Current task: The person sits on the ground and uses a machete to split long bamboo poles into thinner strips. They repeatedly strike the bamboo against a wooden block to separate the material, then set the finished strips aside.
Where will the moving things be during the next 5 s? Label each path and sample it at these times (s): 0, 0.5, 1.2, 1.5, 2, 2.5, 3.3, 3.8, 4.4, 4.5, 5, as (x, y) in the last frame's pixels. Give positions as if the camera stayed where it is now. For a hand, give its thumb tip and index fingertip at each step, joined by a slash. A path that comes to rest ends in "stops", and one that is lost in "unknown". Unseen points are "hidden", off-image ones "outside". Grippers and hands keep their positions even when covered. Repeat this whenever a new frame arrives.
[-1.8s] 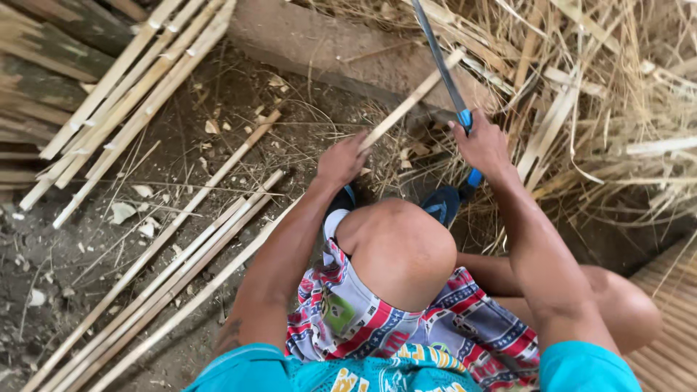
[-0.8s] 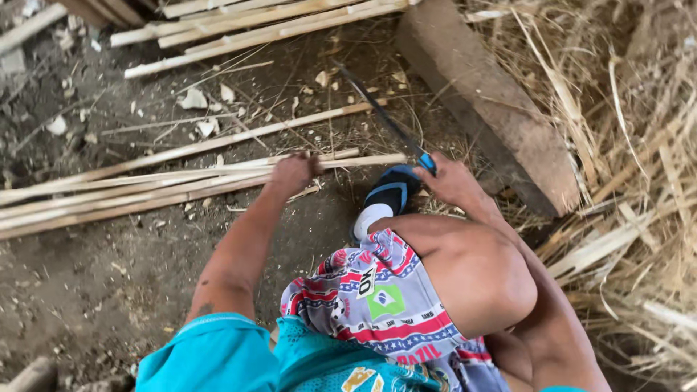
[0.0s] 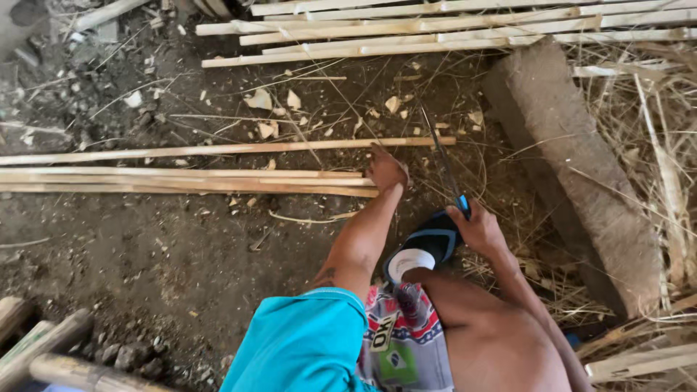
machete with blue handle: (445, 166) (550, 195) (593, 246) (618, 249) outside (645, 260) (655, 244) outside outside outside (567, 146)
bunch of thin bamboo shavings: hidden (498, 145) (528, 182) (542, 236) (603, 250) (574, 228) (653, 189) outside hidden hidden hidden
left hand: (402, 151)/(372, 139) (456, 153)/(471, 130) (495, 211)/(499, 202) (525, 255)/(537, 257) (584, 256)/(584, 251) (549, 227)/(534, 231) (646, 214)/(633, 211) outside outside outside (483, 127)/(479, 125)
right hand: (449, 208)/(466, 212) (525, 237)/(530, 249) (549, 280)/(545, 285) (561, 289)/(552, 295) (621, 323)/(626, 314) (595, 303)/(592, 308) (609, 286)/(591, 287) (646, 334)/(647, 323) (658, 302)/(648, 304) (648, 281)/(641, 283) (539, 197)/(543, 204)

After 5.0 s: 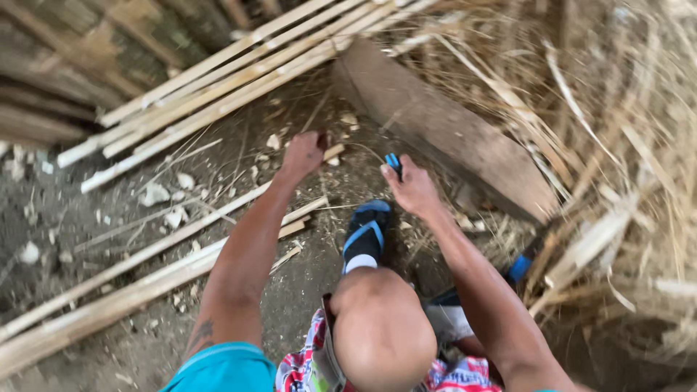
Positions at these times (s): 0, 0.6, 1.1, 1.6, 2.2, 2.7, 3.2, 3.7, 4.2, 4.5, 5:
machete with blue handle: (378, 120) (312, 81) (318, 82) (344, 78) (498, 105) (531, 105) (448, 123) (431, 138) (473, 116) (465, 113) (473, 109)
wide bamboo slat: hidden (287, 50) (272, 64) (257, 71) (470, 82) (488, 90) (472, 109) (471, 114) (464, 117) (456, 111) (463, 112)
left hand: (326, 139)/(324, 139) (251, 98)/(231, 76) (231, 97)/(221, 89) (248, 94)/(227, 100) (443, 117)/(432, 108) (468, 108)/(473, 92) (404, 163)/(405, 170) (401, 173)/(398, 185) (385, 179)/(383, 190) (378, 184)/(379, 193) (380, 180)/(374, 189)
right hand: (384, 167)/(399, 169) (335, 130)/(346, 123) (335, 131)/(348, 133) (361, 135)/(377, 134) (486, 160)/(492, 169) (511, 171)/(524, 171) (470, 175)/(485, 174) (453, 188)/(468, 191) (486, 171)/(499, 176) (480, 166)/(497, 167) (490, 151)/(508, 155)

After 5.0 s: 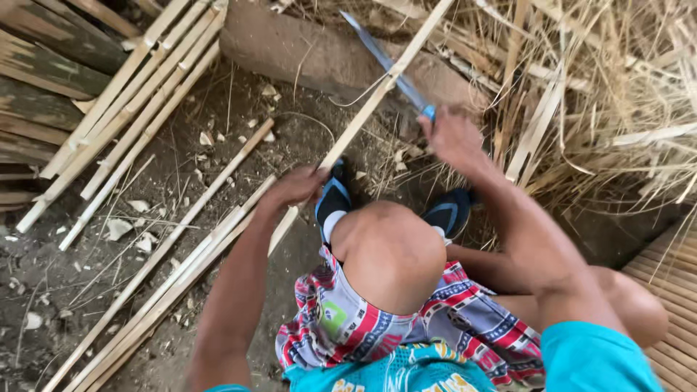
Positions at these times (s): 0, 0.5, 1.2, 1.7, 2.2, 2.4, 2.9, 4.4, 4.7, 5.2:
machete with blue handle: (396, 74) (397, 77) (351, 138) (356, 112) (418, 77) (381, 97) (404, 73) (412, 79) (413, 83) (425, 68)
wide bamboo slat: (390, 78) (378, 88) (355, 124) (340, 141) (319, 172) (319, 164) (298, 176) (302, 183) (296, 184) (303, 187)
left hand: (326, 169)/(323, 178) (332, 173)/(319, 165) (338, 164)/(325, 160) (344, 155)/(326, 153) (313, 189)/(297, 187) (332, 165)/(314, 163) (337, 154)/(317, 153) (319, 179)/(305, 173) (323, 172)/(307, 164) (320, 176)/(310, 176)
right hand: (423, 114)/(442, 113) (422, 121)/(441, 126) (397, 159)/(415, 148) (398, 144)/(418, 144) (441, 114)/(464, 118) (409, 135)/(430, 137) (432, 120)/(450, 126) (438, 118)/(457, 126) (439, 131)/(451, 134) (442, 118)/(455, 120)

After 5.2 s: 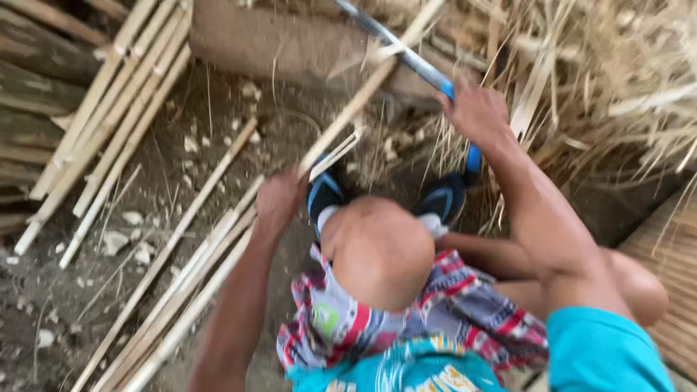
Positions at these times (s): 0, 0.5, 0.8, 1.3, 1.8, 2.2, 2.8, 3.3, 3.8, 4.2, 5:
machete with blue handle: (405, 52) (420, 49) (406, 62) (373, 101) (404, 64) (407, 56) (413, 52) (405, 64) (346, 126) (378, 101) (399, 66)
wide bamboo slat: (292, 185) (296, 183) (312, 166) (304, 182) (294, 183) (305, 174) (296, 184) (318, 163) (301, 192) (289, 189) (297, 177)
left hand: (309, 172)/(298, 173) (316, 171)/(304, 159) (329, 140)/(333, 154) (328, 148)/(326, 163) (312, 187)/(308, 187) (340, 132)/(337, 146) (311, 164)/(307, 179) (358, 116)/(359, 122) (319, 178)/(317, 176) (304, 192)/(305, 189) (330, 160)/(326, 159)
right hand: (426, 104)/(441, 105) (440, 92)/(462, 102) (431, 103)/(449, 112) (409, 129)/(425, 123) (435, 98)/(454, 98) (432, 99)/(453, 100) (442, 94)/(466, 91) (426, 113)/(442, 115) (408, 141)/(422, 129) (421, 120)/(437, 118) (418, 111)/(441, 109)

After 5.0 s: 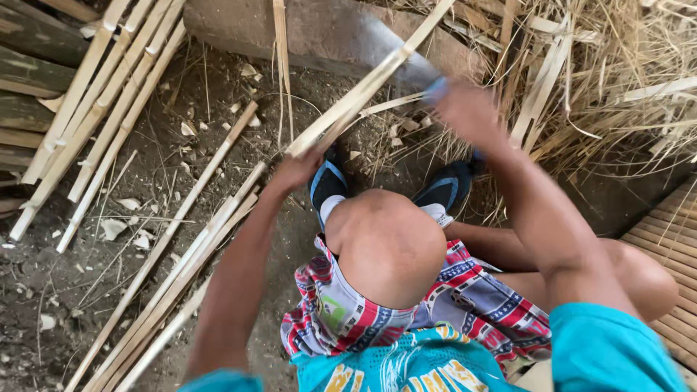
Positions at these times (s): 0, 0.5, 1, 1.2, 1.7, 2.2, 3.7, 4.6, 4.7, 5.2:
machete with blue handle: (401, 57) (402, 54) (375, 64) (393, 67) (414, 44) (381, 64) (349, 100) (416, 42) (417, 40) (438, 28)
wide bamboo slat: (294, 170) (285, 193) (304, 161) (294, 185) (284, 200) (301, 169) (296, 170) (300, 180) (299, 179) (282, 201)
left hand: (328, 153)/(324, 152) (300, 181)/(297, 182) (346, 118)/(346, 126) (325, 152)/(319, 146) (305, 174)/(309, 187) (354, 128)/(349, 132) (339, 138)/(338, 143) (342, 147)/(330, 119) (345, 147)/(322, 120) (305, 176)/(299, 163)
right hand: (420, 105)/(444, 103) (435, 95)/(460, 89) (412, 115)/(432, 117) (432, 98)/(457, 96) (444, 89)/(466, 95) (417, 113)/(440, 113) (424, 111)/(433, 105) (435, 92)/(460, 84) (433, 89)/(459, 79) (460, 60)/(484, 65)

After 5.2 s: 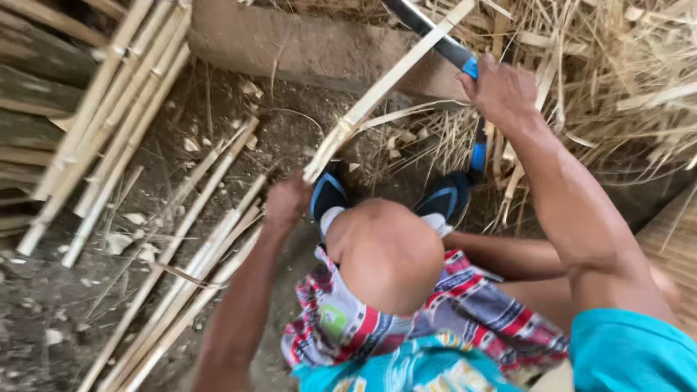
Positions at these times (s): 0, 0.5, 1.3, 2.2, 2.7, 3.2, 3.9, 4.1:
machete with blue handle: (432, 35) (423, 44) (432, 61) (389, 60) (443, 52) (391, 72) (381, 80) (390, 71)
wide bamboo slat: (283, 207) (289, 207) (333, 200) stops
flat bamboo sliver: hidden (390, 80) (389, 53) (346, 115) (390, 38) (392, 15) stops
curled bamboo shaving: (185, 277) (185, 277) (185, 277) (185, 277) (303, 126) (287, 140) (282, 146) (293, 111)
left hand: (306, 183)/(299, 169) (319, 191)/(303, 187) (357, 117)/(331, 83) (293, 193)/(292, 189) (348, 55)/(338, 32) (333, 127)/(313, 101) (285, 163)/(285, 159) (271, 139)/(268, 133)
right hand: (455, 65)/(479, 70) (450, 96)/(474, 89) (437, 119)/(440, 114) (416, 112)/(423, 116) (446, 121)/(434, 132) (405, 122)/(409, 122) (406, 141)/(406, 153) (410, 140)/(411, 152)

